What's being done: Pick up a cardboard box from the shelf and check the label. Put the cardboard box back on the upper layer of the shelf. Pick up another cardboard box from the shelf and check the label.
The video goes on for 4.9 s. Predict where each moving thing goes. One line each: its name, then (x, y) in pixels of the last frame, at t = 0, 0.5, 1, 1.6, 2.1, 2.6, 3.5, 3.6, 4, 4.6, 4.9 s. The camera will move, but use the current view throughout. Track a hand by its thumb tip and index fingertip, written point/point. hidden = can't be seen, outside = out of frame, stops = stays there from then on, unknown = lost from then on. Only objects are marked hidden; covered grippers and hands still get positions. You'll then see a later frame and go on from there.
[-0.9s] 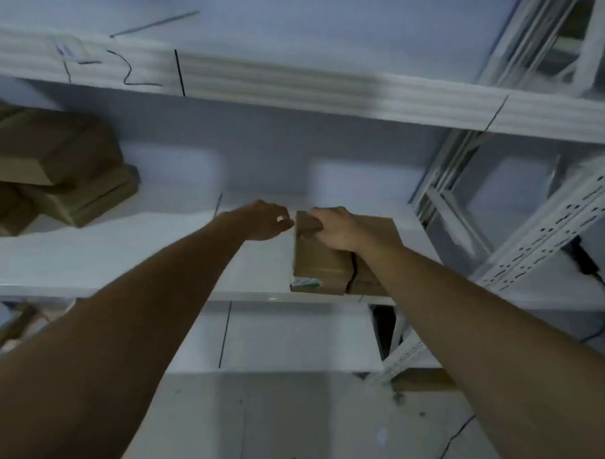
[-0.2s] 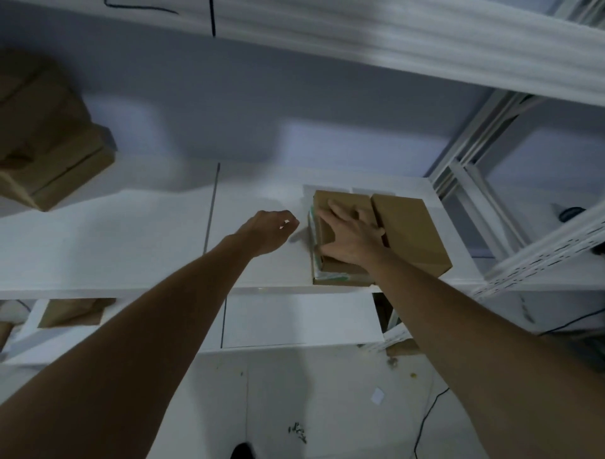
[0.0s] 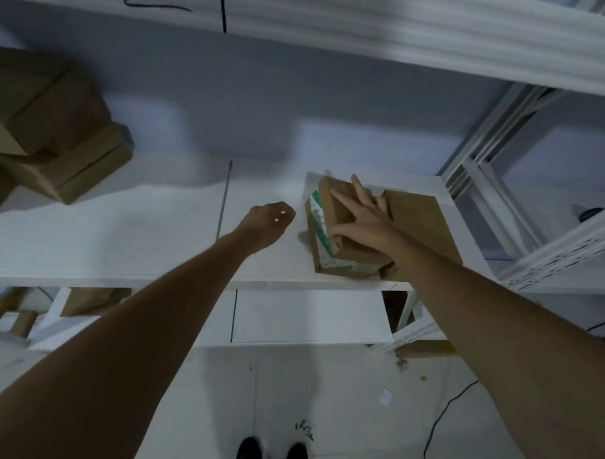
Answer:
cardboard box with green and white tape: (348, 228) (312, 209) (269, 189) outside hidden outside outside stops
left hand: (290, 211)/(291, 213) (299, 199)/(289, 191) (242, 195)/(227, 161) outside unknown
right hand: (330, 234)/(332, 188) (357, 198)/(350, 183) (305, 211)/(313, 161) outside unknown

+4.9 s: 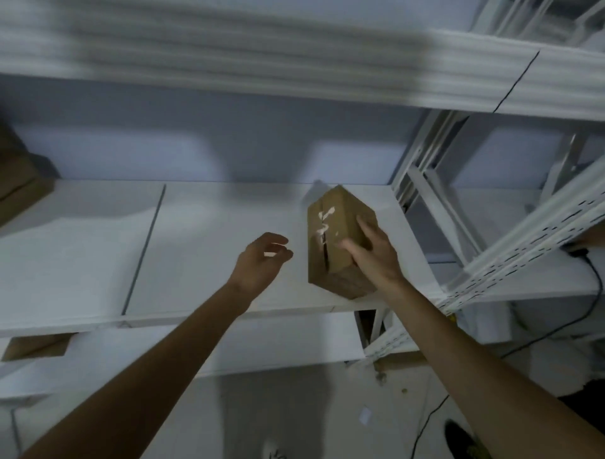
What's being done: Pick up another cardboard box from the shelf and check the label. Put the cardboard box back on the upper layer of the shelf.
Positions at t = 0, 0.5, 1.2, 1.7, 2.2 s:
plain brown cardboard box with shipping label: (342, 242) (344, 217) (339, 261) outside hidden
left hand: (289, 251)/(288, 244) (330, 232)/(310, 208) (319, 309)/(286, 246) unknown
right hand: (337, 239)/(350, 212) (400, 226)/(370, 217) (405, 293)/(387, 251) outside/(115, 333) unknown

